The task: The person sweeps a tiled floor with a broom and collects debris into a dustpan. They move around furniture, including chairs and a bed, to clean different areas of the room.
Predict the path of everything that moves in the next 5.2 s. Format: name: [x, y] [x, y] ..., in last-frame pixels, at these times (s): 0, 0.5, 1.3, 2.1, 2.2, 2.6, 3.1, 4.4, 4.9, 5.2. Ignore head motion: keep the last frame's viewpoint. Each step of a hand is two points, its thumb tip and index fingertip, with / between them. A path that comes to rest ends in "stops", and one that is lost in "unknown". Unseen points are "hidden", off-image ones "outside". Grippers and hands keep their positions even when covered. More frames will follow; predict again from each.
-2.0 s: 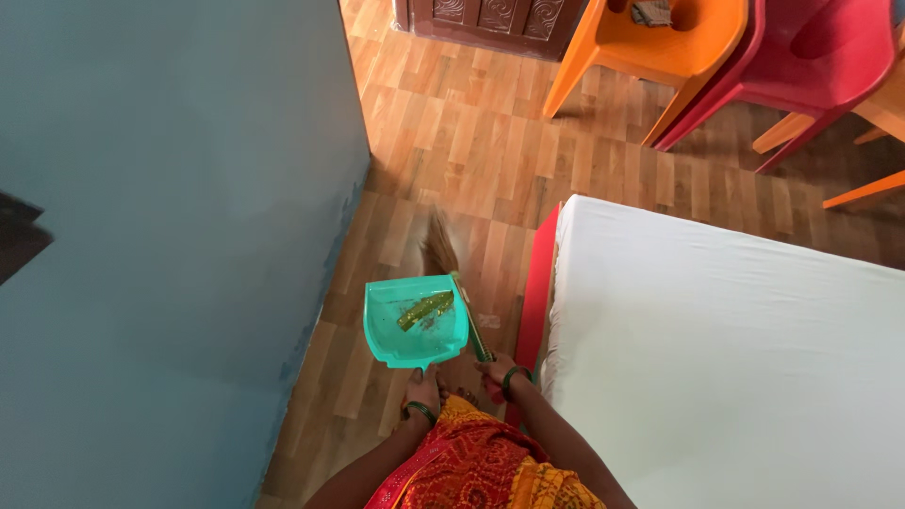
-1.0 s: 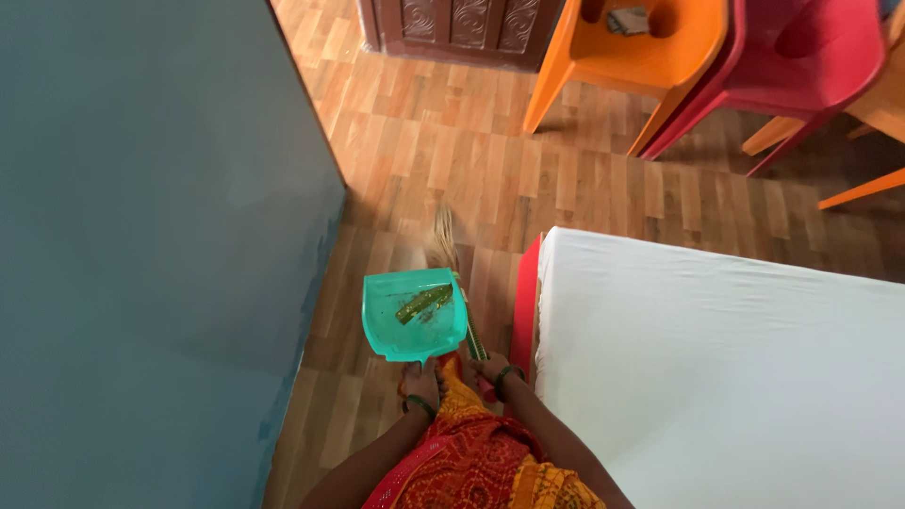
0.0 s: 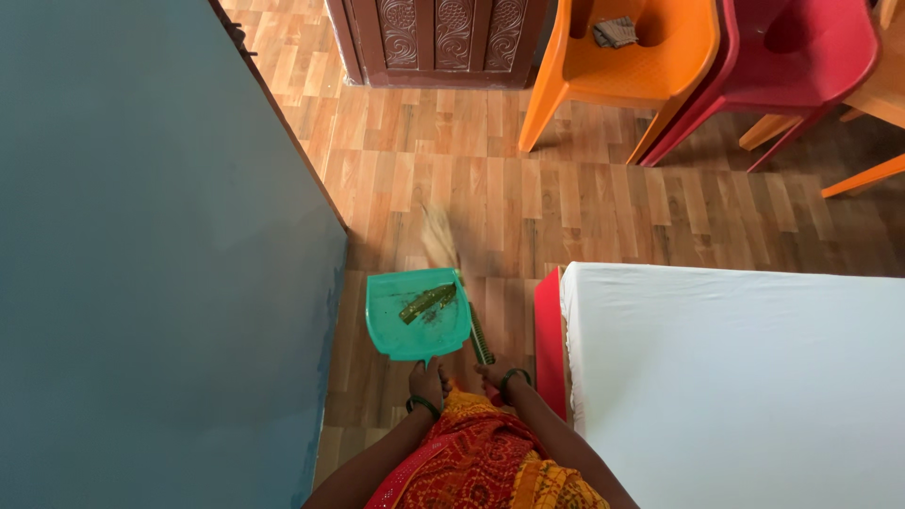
teal plastic dustpan: [419, 314] [416, 292] [464, 263] [481, 238] [480, 236] [467, 218] [470, 190] [494, 122] [493, 97] [484, 81]
grass broom with green handle: [460, 284] [513, 288] [553, 228] [534, 202] [559, 207] [527, 222] [495, 180] [553, 106] [506, 84] [531, 59]
left hand: [434, 355]/[441, 365] [436, 331]/[443, 341] [491, 296]/[496, 305] [502, 271]/[506, 278] [500, 267]/[506, 274] [488, 246]/[491, 254] [489, 217]/[493, 226] [517, 142]/[522, 149] [516, 115]/[521, 122] [506, 97]/[509, 104]
right hand: [471, 362]/[483, 363] [493, 335]/[504, 346] [535, 280]/[535, 285] [533, 269]/[534, 270] [539, 265]/[540, 267] [519, 273]/[532, 281] [516, 240]/[525, 237] [552, 150]/[560, 156] [539, 124]/[543, 126] [537, 101]/[544, 107]

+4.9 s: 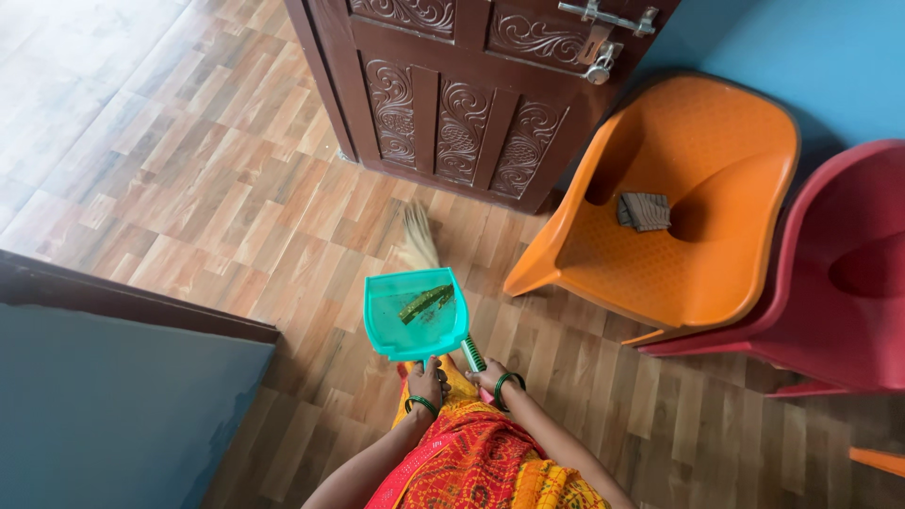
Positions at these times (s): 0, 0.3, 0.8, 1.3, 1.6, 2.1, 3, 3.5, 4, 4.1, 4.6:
teal plastic dustpan: [416, 314] [415, 284] [408, 229] [394, 189] [384, 181] [378, 205] [394, 263] [399, 315] [394, 348] [395, 342] [411, 296]
grass broom with green handle: [444, 294] [493, 263] [442, 226] [432, 157] [425, 166] [391, 149] [390, 204] [398, 321] [387, 276] [390, 251] [417, 318]
left hand: [433, 352]/[438, 359] [433, 318]/[434, 326] [426, 262]/[431, 269] [421, 215]/[427, 221] [415, 199]/[423, 204] [416, 214]/[423, 217] [430, 264]/[440, 263] [435, 312]/[444, 308] [434, 340]/[441, 336] [436, 337]/[443, 332] [449, 298]/[458, 296]
right hand: [461, 369]/[468, 367] [476, 327]/[485, 334] [449, 288]/[461, 288] [455, 218]/[461, 218] [451, 213]/[461, 214] [444, 189]/[448, 187] [450, 239]/[454, 232] [476, 308]/[467, 300] [437, 296]/[453, 297] [438, 286]/[450, 286] [491, 293]/[481, 284]

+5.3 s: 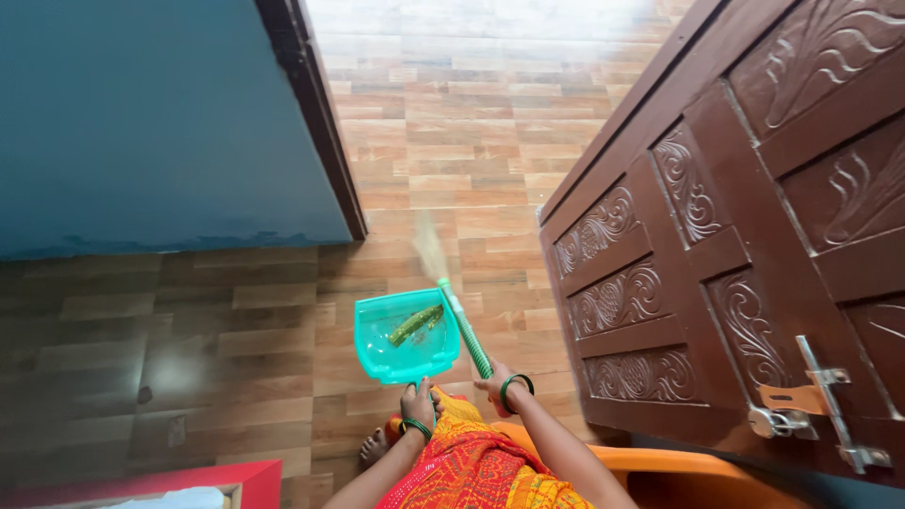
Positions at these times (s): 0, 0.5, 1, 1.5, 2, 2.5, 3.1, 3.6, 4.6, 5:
teal plastic dustpan: [407, 335] [435, 304] [439, 276] [447, 249] [439, 213] [418, 210] [441, 224] [460, 243] [451, 296] [429, 337]
grass broom with green handle: [447, 290] [489, 335] [533, 251] [496, 275] [526, 222] [438, 224] [442, 248] [502, 195] [503, 235] [441, 341]
left hand: [424, 373]/[431, 381] [448, 343]/[454, 351] [451, 313]/[456, 321] [456, 278]/[461, 288] [446, 242]/[452, 252] [430, 239]/[436, 248] [462, 251]/[468, 258] [486, 266]/[494, 273] [482, 317]/[491, 323] [462, 357]/[473, 361]
right hand: [472, 383]/[482, 367] [517, 395]/[524, 389] [515, 325]/[522, 328] [486, 322]/[495, 330] [499, 277]/[505, 286] [452, 278]/[461, 282] [497, 295]/[507, 295] [521, 264]/[529, 263] [516, 297]/[526, 302] [492, 365]/[495, 369]

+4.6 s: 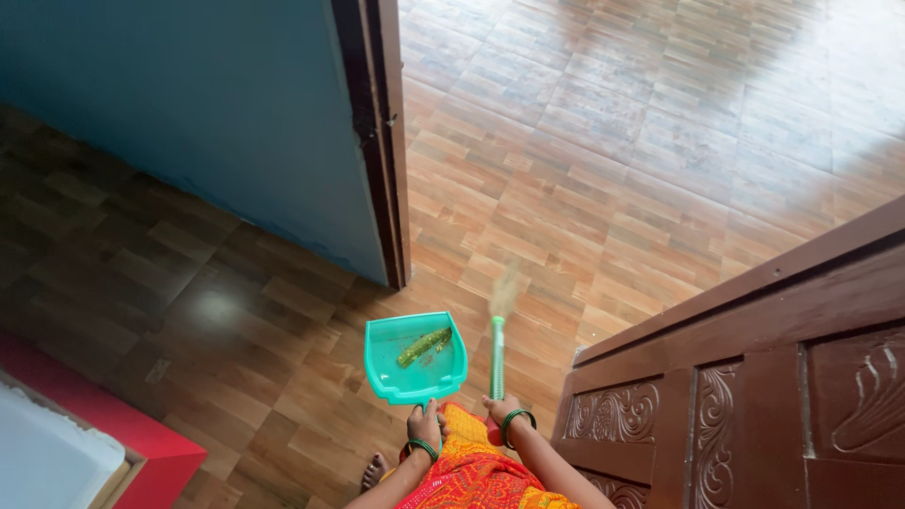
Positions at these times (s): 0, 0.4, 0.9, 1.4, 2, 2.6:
teal plastic dustpan: [416, 358] [373, 384] [339, 406] [318, 399] [292, 409] [262, 420]
grass broom with green handle: [498, 327] [388, 393] [425, 366] [286, 438] [343, 345] [286, 431]
left hand: [432, 394]/[438, 404] [391, 420]/[399, 431] [359, 442]/[368, 451] [343, 431]/[356, 435] [326, 432]/[339, 435] [301, 435]/[317, 434]
right hand: [477, 393]/[485, 403] [418, 445]/[421, 450] [402, 430]/[411, 446] [361, 473]/[367, 471] [358, 416]/[375, 425] [343, 432]/[355, 436]

